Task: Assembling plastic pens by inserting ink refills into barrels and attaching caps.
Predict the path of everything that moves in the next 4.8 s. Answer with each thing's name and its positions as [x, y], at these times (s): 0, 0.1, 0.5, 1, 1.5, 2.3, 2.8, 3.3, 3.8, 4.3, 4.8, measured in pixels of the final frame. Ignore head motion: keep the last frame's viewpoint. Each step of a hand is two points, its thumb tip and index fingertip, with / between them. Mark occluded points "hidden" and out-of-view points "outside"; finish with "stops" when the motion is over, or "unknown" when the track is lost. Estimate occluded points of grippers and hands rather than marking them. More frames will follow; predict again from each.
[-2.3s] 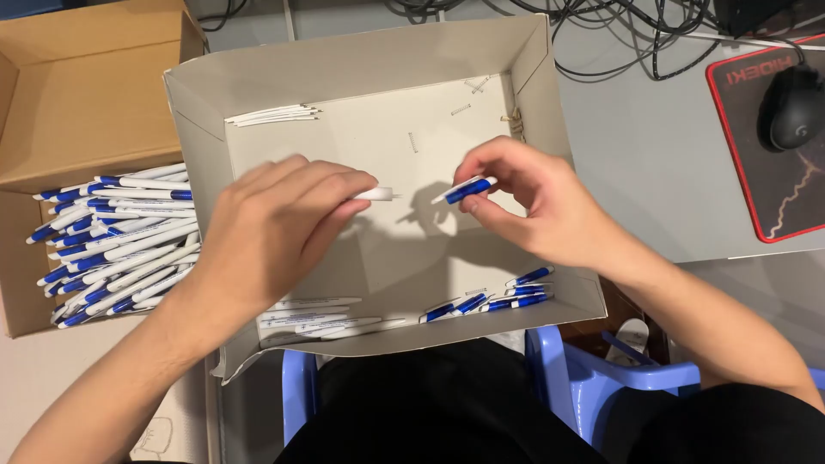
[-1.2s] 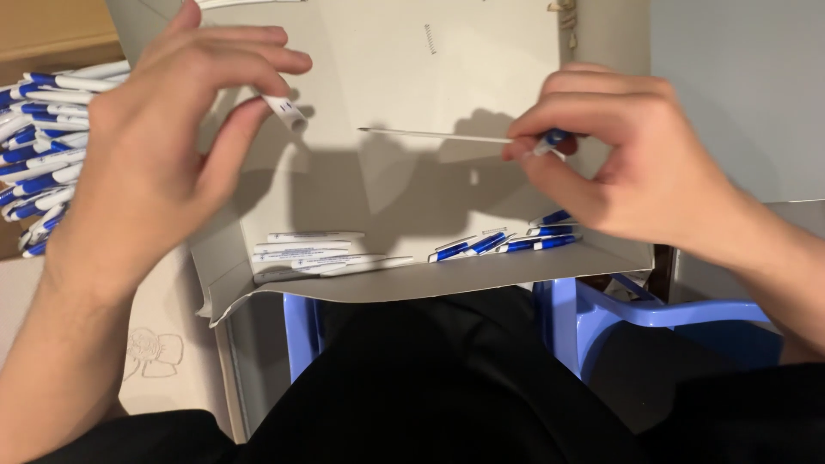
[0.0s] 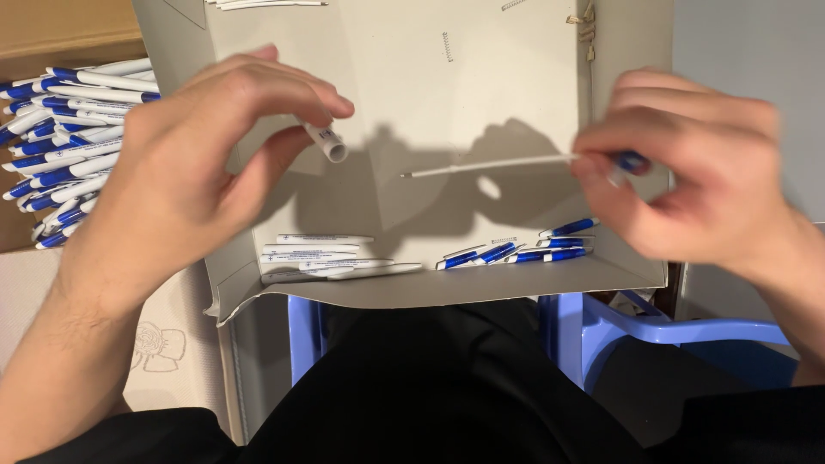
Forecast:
white pen barrel: [321, 135] [329, 141] [361, 166] [401, 193] [427, 214] [366, 119] [390, 144] [389, 140] [415, 179] [449, 165] [437, 169]
blue pen cap with white clip: [627, 164] [651, 178] [579, 253] [540, 208] [505, 167] [540, 100] [496, 132] [491, 136] [488, 166] [478, 163] [478, 161]
thin white ink refill: [492, 164] [504, 170] [460, 193] hidden hidden hidden hidden hidden hidden hidden hidden
left hand: [310, 126]/[329, 115] [321, 133]/[333, 122] [352, 159]/[359, 151] [385, 188]/[404, 181] [414, 208]/[434, 195] [376, 137]/[385, 104] [382, 154]/[399, 128] [384, 150]/[397, 126] [414, 189]/[424, 168] [438, 170]/[450, 157] [442, 173]/[432, 156]
right hand: [581, 146]/[577, 161] [597, 154]/[588, 163] [580, 175]/[589, 221] [455, 182]/[494, 207] [455, 227]/[480, 207] [534, 119]/[531, 85] [488, 144]/[471, 116] [490, 149]/[468, 120] [485, 177]/[459, 136] [504, 147]/[481, 150] [507, 148]/[510, 199]

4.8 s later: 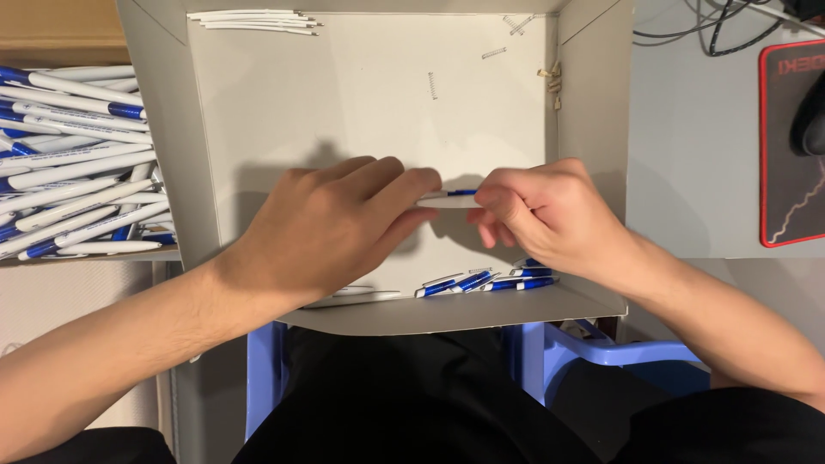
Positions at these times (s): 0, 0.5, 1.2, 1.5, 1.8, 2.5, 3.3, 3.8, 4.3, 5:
white pen barrel: [425, 201] [429, 199] [425, 192] [422, 190] [420, 188] [449, 187] [381, 175] [193, 165] [40, 157] hidden
blue pen cap with white clip: [464, 196] [473, 193] [460, 192] [470, 190] [470, 188] [493, 196] [449, 176] hidden hidden hidden
left hand: [431, 206]/[423, 189] [425, 209]/[429, 184] [423, 211]/[420, 179] [418, 202]/[416, 189] [408, 202]/[428, 185] [402, 174]/[434, 169] [349, 155]/[359, 153] unknown
right hand: [490, 185]/[491, 233] [475, 193]/[472, 216] [481, 181]/[481, 217] [468, 200]/[462, 180] [487, 178]/[497, 219] [496, 171]/[538, 241] [519, 185]/[483, 174] [521, 219]/[532, 215] [519, 225]/[538, 222] [468, 272]/[461, 270]

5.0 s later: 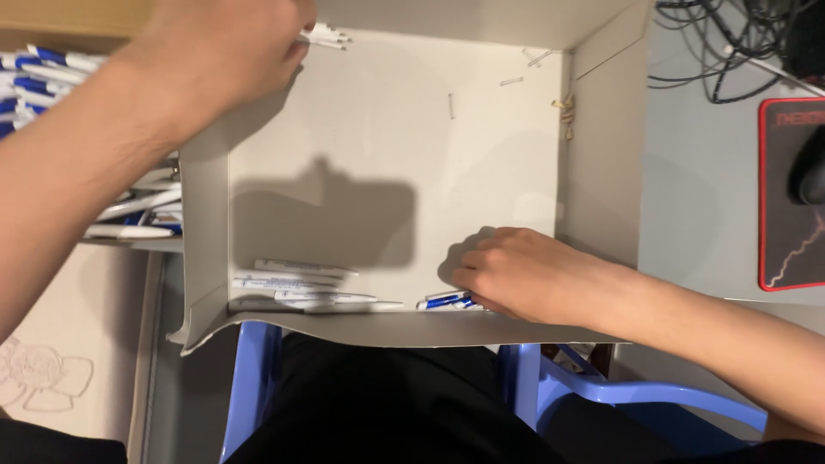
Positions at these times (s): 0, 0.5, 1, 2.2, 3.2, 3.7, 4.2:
blue pen cap with white clip: [441, 302] [441, 302] [456, 228] [464, 226] stops
thin white ink refill: hidden hidden hidden hidden [400, 131] [406, 139] [416, 150]
small metal spring: [451, 106] [451, 106] [451, 106] hidden [483, 133] [479, 145] [457, 152]
right hand: [475, 288]/[468, 285] [473, 283]/[475, 281] [492, 231]/[503, 235] [452, 120]/[482, 113] [501, 137]/[501, 133] [493, 149]/[499, 149] [474, 161]/[469, 147]

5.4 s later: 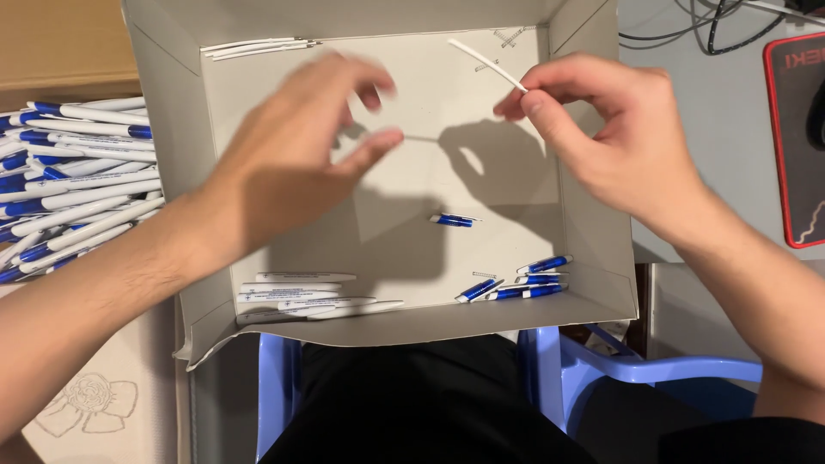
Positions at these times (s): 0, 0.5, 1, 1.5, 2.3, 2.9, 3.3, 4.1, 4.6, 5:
blue pen cap with white clip: [452, 220] [452, 220] [452, 220] [452, 220] [452, 220] [452, 220] [452, 220] [469, 184] [465, 153] [384, 128]
thin white ink refill: [496, 70] [512, 63] [567, 99] [597, 92] [621, 82] [511, 129] [368, 112] hidden hidden hidden
small metal spring: hidden hidden [502, 123] [514, 118] [515, 99] [454, 146] hidden hidden hidden hidden
white pen barrel: [305, 277] [305, 277] [329, 218] [370, 115] [377, 125] [392, 168] [344, 148] [259, 17] [423, 130] [319, 92]
left hand: [394, 141]/[389, 90] [340, 235]/[356, 241] [335, 277]/[326, 279] [319, 120]/[303, 99] [312, 152]/[290, 141] [372, 201]/[390, 173] [344, 183]/[354, 167] [273, 57]/[253, 53] [431, 174]/[441, 132] [377, 136]/[328, 143]
right hand: [526, 96]/[513, 105] [516, 113]/[512, 115] [505, 126]/[501, 122] [531, 108]/[520, 108] [535, 92]/[561, 85] [435, 161]/[424, 129] [434, 213]/[415, 165] [462, 202]/[470, 182] [481, 165]/[483, 142] [485, 99]/[487, 89]

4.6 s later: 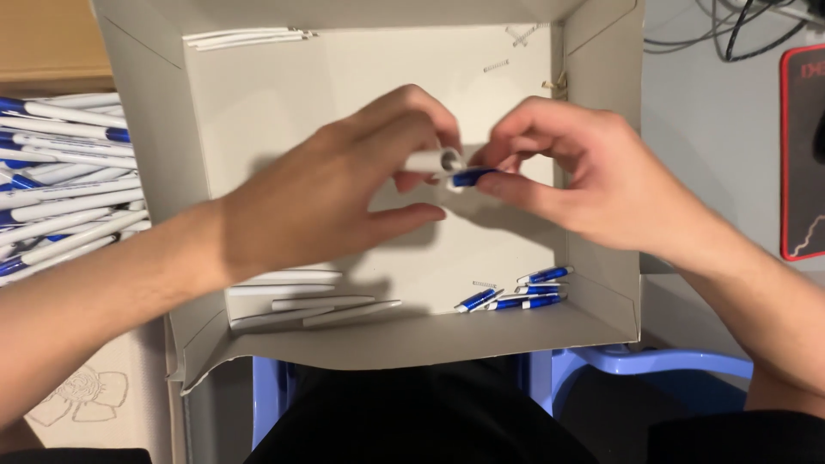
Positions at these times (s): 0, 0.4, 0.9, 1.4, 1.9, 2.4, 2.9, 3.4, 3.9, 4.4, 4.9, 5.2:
blue pen cap with white clip: [470, 177] [385, 159] [339, 141] [364, 167] [387, 191] [384, 184] [396, 213] [423, 228] [450, 238] [467, 224] [481, 240] [472, 247]
thin white ink refill: hidden hidden [327, 108] [363, 129] [393, 156] [385, 139] [358, 83] [373, 90] [387, 101] [374, 72] [407, 127] [417, 148]
white pen barrel: [429, 161] [316, 122] [311, 113] [342, 135] [367, 162] [357, 151] [337, 138] [351, 150] [365, 163] [369, 156] [385, 182] [388, 195]
small beige click-mechanism piece: hidden hidden hidden [455, 129] [397, 181] [387, 174] [392, 186] [420, 196] hidden hidden hidden hidden
left hand: [434, 202]/[447, 160] [378, 162]/[324, 176] [337, 160]/[347, 120] [367, 186]/[337, 138] [386, 210]/[355, 173] [389, 208]/[344, 171] [406, 222]/[334, 186] [430, 236]/[350, 203] [454, 243]/[367, 219] [465, 244]/[439, 213] [461, 248]/[381, 248] [461, 259]/[382, 262]
right hand: [487, 190]/[490, 166] [493, 117]/[495, 104] [591, 84]/[571, 81] [458, 132]/[459, 135] [398, 182]/[394, 173] [393, 190]/[388, 160] [384, 237]/[407, 168] [404, 247]/[439, 182] [429, 266]/[447, 196] [439, 257]/[466, 182] [492, 287]/[477, 206] [481, 227]/[473, 222]

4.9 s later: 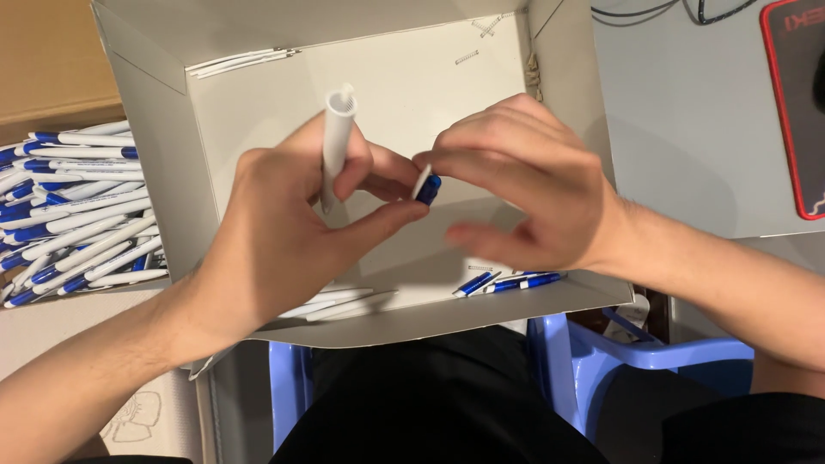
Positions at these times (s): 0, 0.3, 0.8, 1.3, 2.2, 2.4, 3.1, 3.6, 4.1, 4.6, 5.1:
blue pen cap with white clip: [427, 188] [422, 197] [425, 224] [398, 239] [355, 154] [352, 106] [382, 97] [469, 108] [462, 176] [451, 199] [437, 185]
thin white ink refill: [347, 93] [361, 112] [362, 154] [317, 159] hidden hidden outside hidden hidden hidden hidden
white pen barrel: [335, 144] [340, 157] [342, 188] [306, 210] [187, 120] [145, 65] [211, 44] [324, 147] [375, 192] [382, 208] [373, 197]
small beige click-mechanism piece: hidden hidden hidden [416, 211] [366, 122] [360, 76] [385, 78] hidden hidden hidden hidden
left hand: [420, 206]/[333, 201] [420, 216]/[339, 216] [420, 246]/[342, 242] [393, 256]/[320, 262] [361, 171]/[220, 195] [359, 135]/[196, 147] [383, 127]/[230, 133] [321, 166]/[318, 178] [348, 207]/[354, 193] [379, 214]/[374, 195] [372, 206]/[374, 193]
right hand: [446, 235]/[433, 168] [435, 184]/[424, 177] [449, 183]/[441, 171] [419, 211]/[415, 191] [367, 109]/[390, 121] [371, 81]/[376, 60] [408, 133]/outside [470, 123]/[460, 101] [449, 194]/[435, 164] [436, 215]/[415, 189] [424, 205]/[418, 177]

